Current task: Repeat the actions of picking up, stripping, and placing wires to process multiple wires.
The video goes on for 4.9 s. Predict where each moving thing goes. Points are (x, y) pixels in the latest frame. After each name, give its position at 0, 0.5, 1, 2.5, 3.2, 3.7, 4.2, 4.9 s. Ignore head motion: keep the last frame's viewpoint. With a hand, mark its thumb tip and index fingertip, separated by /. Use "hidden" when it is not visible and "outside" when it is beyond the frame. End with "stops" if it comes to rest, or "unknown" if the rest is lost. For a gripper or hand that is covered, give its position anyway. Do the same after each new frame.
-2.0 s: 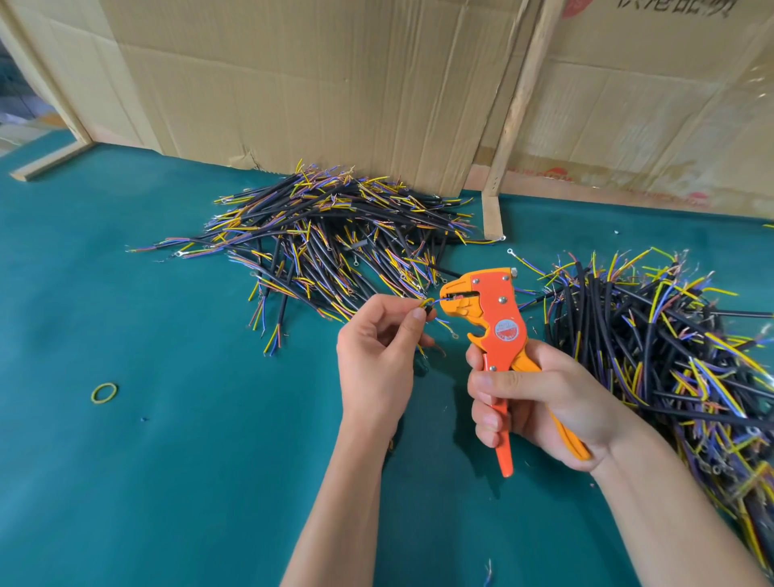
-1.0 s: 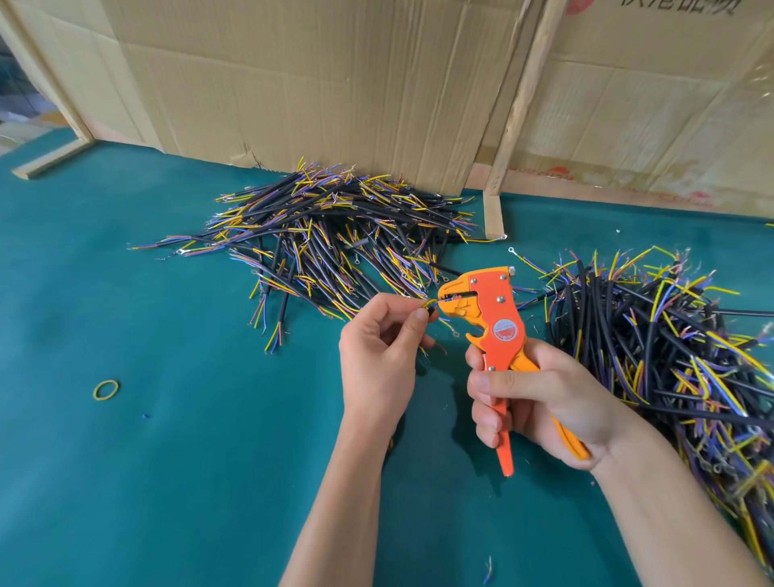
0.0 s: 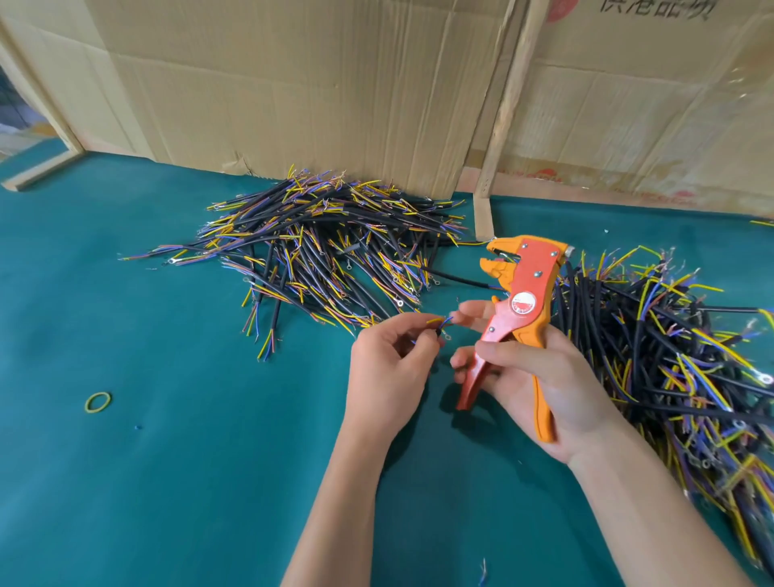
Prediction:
orange wire stripper: (520, 318) (529, 321) (532, 370) (530, 315) (565, 307) (467, 373) (518, 320) (509, 323)
black cable with colored wire ends: (423, 339) (398, 388) hidden hidden hidden hidden hidden hidden
black cable with colored wire ends: hidden hidden hidden (457, 329) (411, 339) (363, 286) (430, 343) (432, 406)
left hand: (428, 334)/(448, 327) (423, 332)/(430, 327) (623, 232)/(636, 204) (443, 352)/(446, 369) (375, 371)/(389, 359) (335, 203)/(350, 210) (416, 318)/(424, 325) (442, 337)/(452, 341)
right hand: (476, 351)/(457, 315) (491, 338)/(465, 314) (489, 343)/(468, 326) (510, 328)/(461, 309) (538, 314)/(495, 286) (452, 405)/(402, 381) (493, 340)/(455, 315) (489, 341)/(450, 316)

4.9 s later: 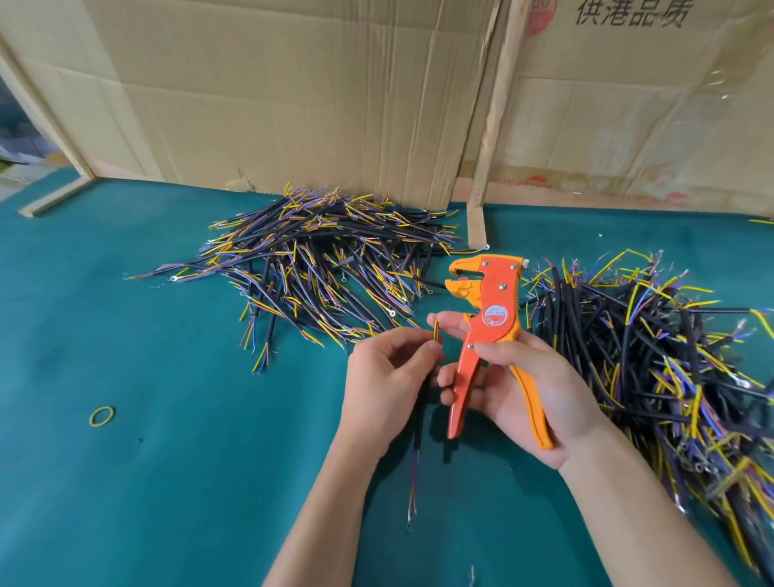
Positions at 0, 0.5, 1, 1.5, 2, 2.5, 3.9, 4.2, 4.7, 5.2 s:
orange wire stripper: (492, 330) (487, 335) (483, 336) (482, 336) (469, 359) (472, 359) (486, 359) (485, 357) (483, 348) (472, 362)
black cable with colored wire ends: (420, 414) (418, 414) (404, 422) (398, 442) (393, 457) (390, 463) (386, 471) (384, 469) (384, 452) (379, 461)
left hand: (430, 346)/(440, 349) (427, 341)/(434, 339) (413, 336)/(414, 337) (411, 330)/(416, 339) (397, 324)/(402, 333) (401, 329)/(407, 329) (407, 331)/(415, 327) (405, 330)/(413, 327) (407, 326)/(409, 322) (401, 328)/(406, 329)
right hand: (472, 349)/(436, 324) (466, 356)/(434, 326) (461, 356)/(429, 327) (460, 355)/(429, 327) (449, 393)/(417, 366) (450, 397)/(418, 368) (458, 387)/(426, 377) (457, 387)/(425, 377) (446, 369)/(421, 362) (456, 403)/(423, 378)

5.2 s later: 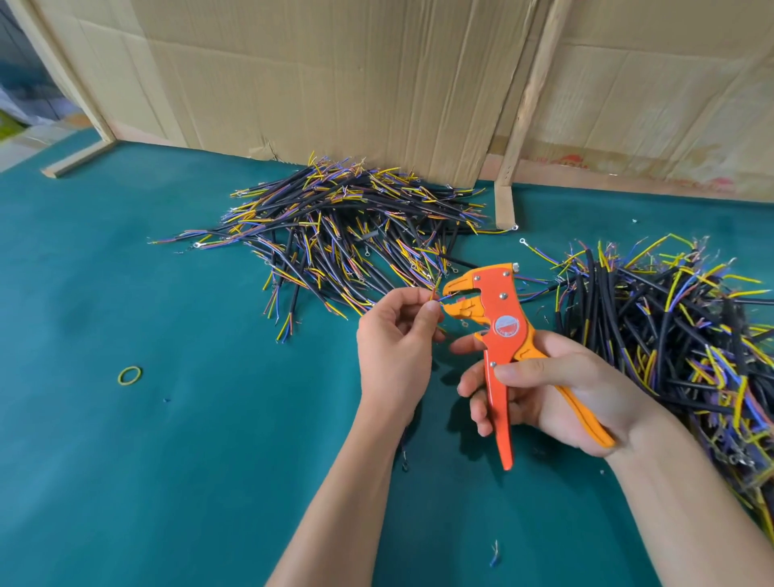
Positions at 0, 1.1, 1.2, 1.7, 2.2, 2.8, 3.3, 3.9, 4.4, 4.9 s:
orange wire stripper: (508, 341) (516, 329) (516, 331) (523, 329) (509, 335) (526, 342) (527, 344) (526, 340) stops
black cable with colored wire ends: (404, 436) (407, 441) (408, 439) (409, 429) (407, 432) (409, 448) (450, 318) (403, 441) stops
left hand: (430, 305)/(436, 306) (431, 306)/(437, 304) (432, 307)/(438, 304) (432, 307)/(434, 301) (440, 308)/(439, 304) (447, 318)/(455, 313) (449, 319)/(453, 315) (448, 313)/(447, 310) (445, 310)/(446, 308) (442, 309)/(444, 305)
right hand: (492, 381)/(454, 356) (476, 350)/(458, 346) (477, 346)/(458, 346) (495, 361)/(463, 343) (485, 364)/(452, 348) (504, 382)/(471, 360) (499, 374)/(475, 366) (499, 369)/(472, 363) (491, 371)/(473, 366) (488, 373)/(470, 364)

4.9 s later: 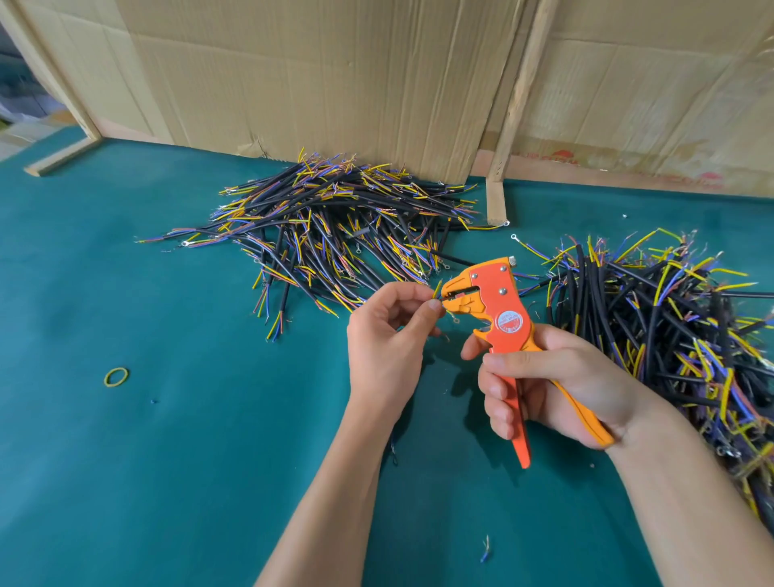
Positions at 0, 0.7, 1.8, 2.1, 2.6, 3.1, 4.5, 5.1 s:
orange wire stripper: (510, 338) (512, 339) (511, 338) (514, 339) (512, 335) (510, 318) (591, 296) (520, 309)
black cable with colored wire ends: (393, 439) (394, 441) (389, 441) (387, 443) (387, 439) (399, 392) hidden hidden
left hand: (433, 304)/(434, 300) (434, 309)/(442, 306) (435, 308)/(437, 308) (440, 312)/(439, 310) (433, 308)/(432, 308) (407, 304)/(418, 307) (327, 273)/(315, 278) (435, 363)/(446, 361)
right hand: (478, 368)/(461, 360) (489, 378)/(461, 360) (486, 372)/(462, 362) (490, 373)/(464, 364) (479, 363)/(459, 359) (473, 338)/(442, 325) (546, 302)/(548, 284) (496, 329)/(457, 311)

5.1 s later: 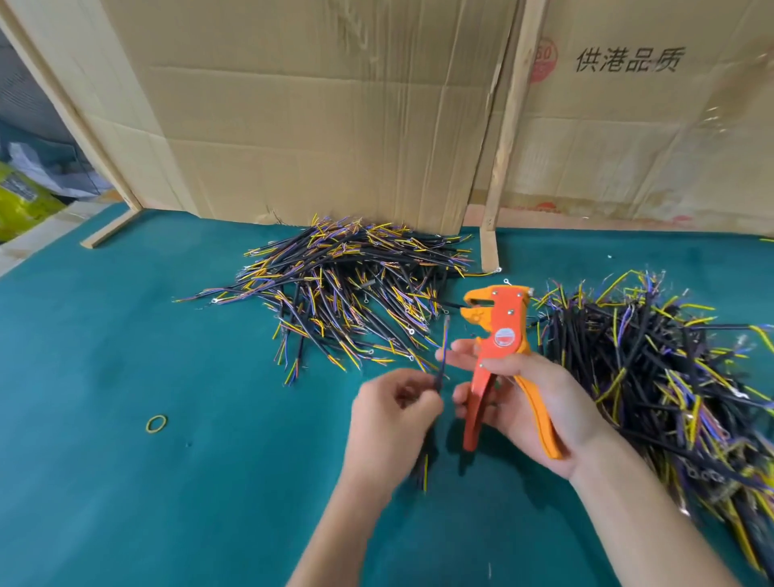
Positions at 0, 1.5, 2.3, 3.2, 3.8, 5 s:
orange wire stripper: (503, 351) (499, 363) (521, 342) (499, 352) (505, 349) (486, 380)
black cable with colored wire ends: (435, 393) (396, 350) (400, 378) stops
left hand: (432, 402)/(443, 400) (364, 342)/(339, 353) (434, 352)/(438, 345) (429, 342)/(441, 335) (421, 346)/(423, 349) (423, 346)/(431, 356)
right hand: (481, 370)/(450, 354) (486, 385)/(443, 375) (517, 354)/(457, 332) (486, 367)/(446, 346) (484, 346)/(455, 335) (459, 407)/(435, 393)

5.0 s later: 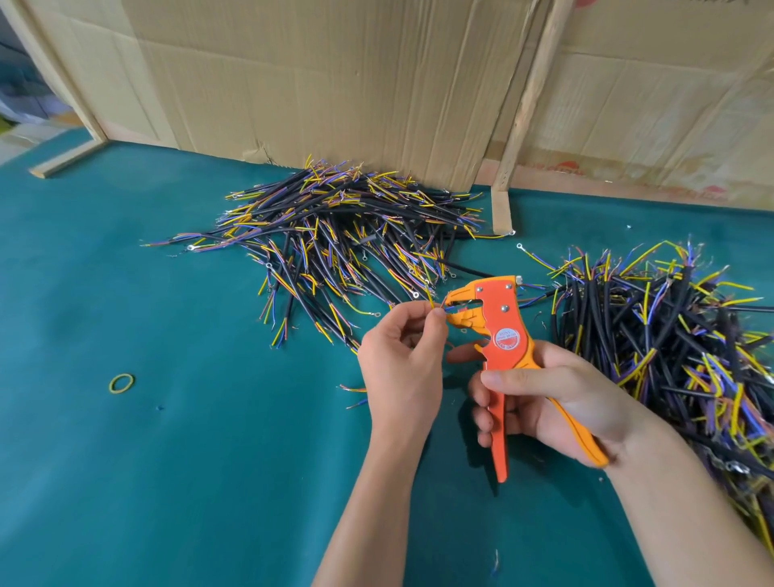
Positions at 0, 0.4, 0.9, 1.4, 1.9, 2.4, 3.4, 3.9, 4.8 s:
orange wire stripper: (508, 353) (511, 353) (512, 352) (514, 350) (513, 344) (546, 335) (532, 354) (523, 355) (527, 350)
black cable with colored wire ends: (405, 343) (405, 341) (405, 340) (404, 341) (407, 341) (408, 338) (420, 348) (420, 341) (417, 339)
left hand: (435, 311)/(444, 323) (434, 310)/(444, 321) (434, 311)/(445, 322) (433, 311)/(445, 319) (432, 313)/(437, 300) (431, 312)/(433, 308) (444, 328)/(448, 336) (439, 327)/(450, 325) (438, 321)/(449, 320)
right hand: (479, 382)/(447, 364) (477, 372)/(445, 365) (479, 371)/(445, 365) (474, 372)/(446, 366) (473, 366)/(443, 354) (520, 365)/(468, 342) (508, 387)/(470, 365) (494, 390)/(463, 369) (490, 379)/(463, 370)

